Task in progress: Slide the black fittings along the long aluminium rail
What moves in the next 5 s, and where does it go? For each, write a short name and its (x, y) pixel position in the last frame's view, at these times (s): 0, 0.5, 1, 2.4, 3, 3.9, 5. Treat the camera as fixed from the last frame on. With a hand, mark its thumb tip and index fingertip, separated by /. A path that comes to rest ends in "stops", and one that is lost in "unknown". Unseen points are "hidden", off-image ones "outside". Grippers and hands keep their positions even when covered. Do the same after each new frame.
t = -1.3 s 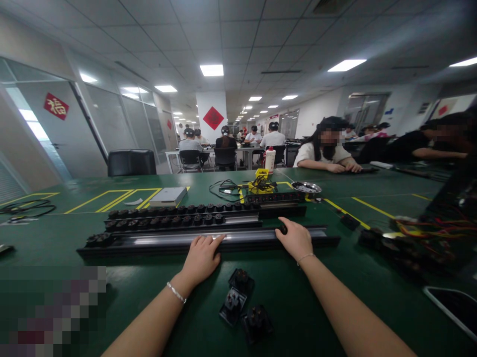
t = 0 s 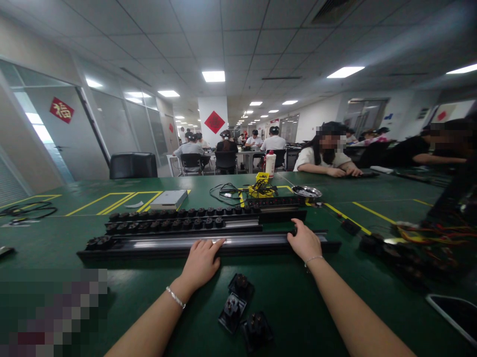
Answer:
black plastic fitting: (294, 230) (297, 231) (299, 230) (310, 232) (316, 231) (324, 231) (328, 231)
right hand: (291, 233)/(292, 221) (296, 233)/(295, 220) (297, 233)/(295, 220) (303, 231)/(307, 229) (306, 232)/(315, 227) (314, 231)/(324, 226) (320, 231)/(325, 226)

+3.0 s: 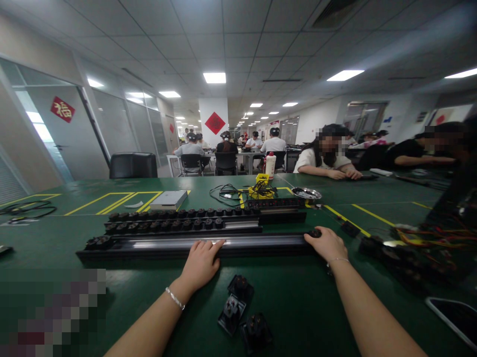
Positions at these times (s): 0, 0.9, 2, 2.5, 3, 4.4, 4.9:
black plastic fitting: (315, 233) (323, 233) (327, 233) (330, 233) (331, 234) (343, 236) (349, 237)
right hand: (306, 233)/(315, 228) (314, 233)/(324, 228) (319, 233)/(324, 228) (321, 233)/(329, 228) (321, 232)/(329, 229) (332, 233)/(338, 233) (339, 236)/(344, 234)

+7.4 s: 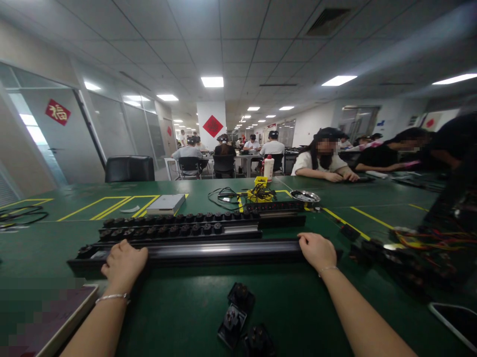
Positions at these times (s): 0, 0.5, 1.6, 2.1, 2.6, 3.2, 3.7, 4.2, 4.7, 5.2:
black plastic fitting: (131, 248) (135, 248) hidden hidden hidden (148, 250) (149, 250) (152, 249) (154, 249) (157, 249)

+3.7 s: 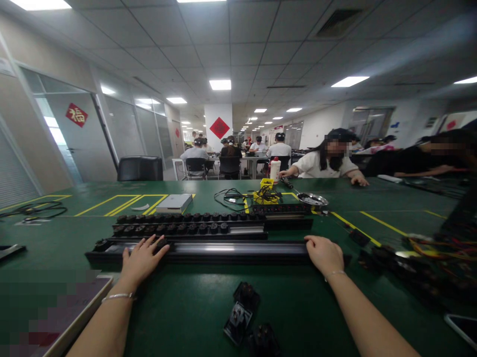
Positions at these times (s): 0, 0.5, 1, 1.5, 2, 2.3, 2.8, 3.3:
black plastic fitting: (160, 245) (162, 245) (165, 245) (167, 245) (170, 244) (171, 244) (175, 244) (179, 244)
left hand: (164, 248)/(165, 237) (166, 248)/(166, 236) (168, 249)/(167, 236) (170, 248)/(168, 236) (173, 249)/(171, 236) (175, 248)/(172, 236) (176, 249)/(175, 236) (180, 249)/(177, 236)

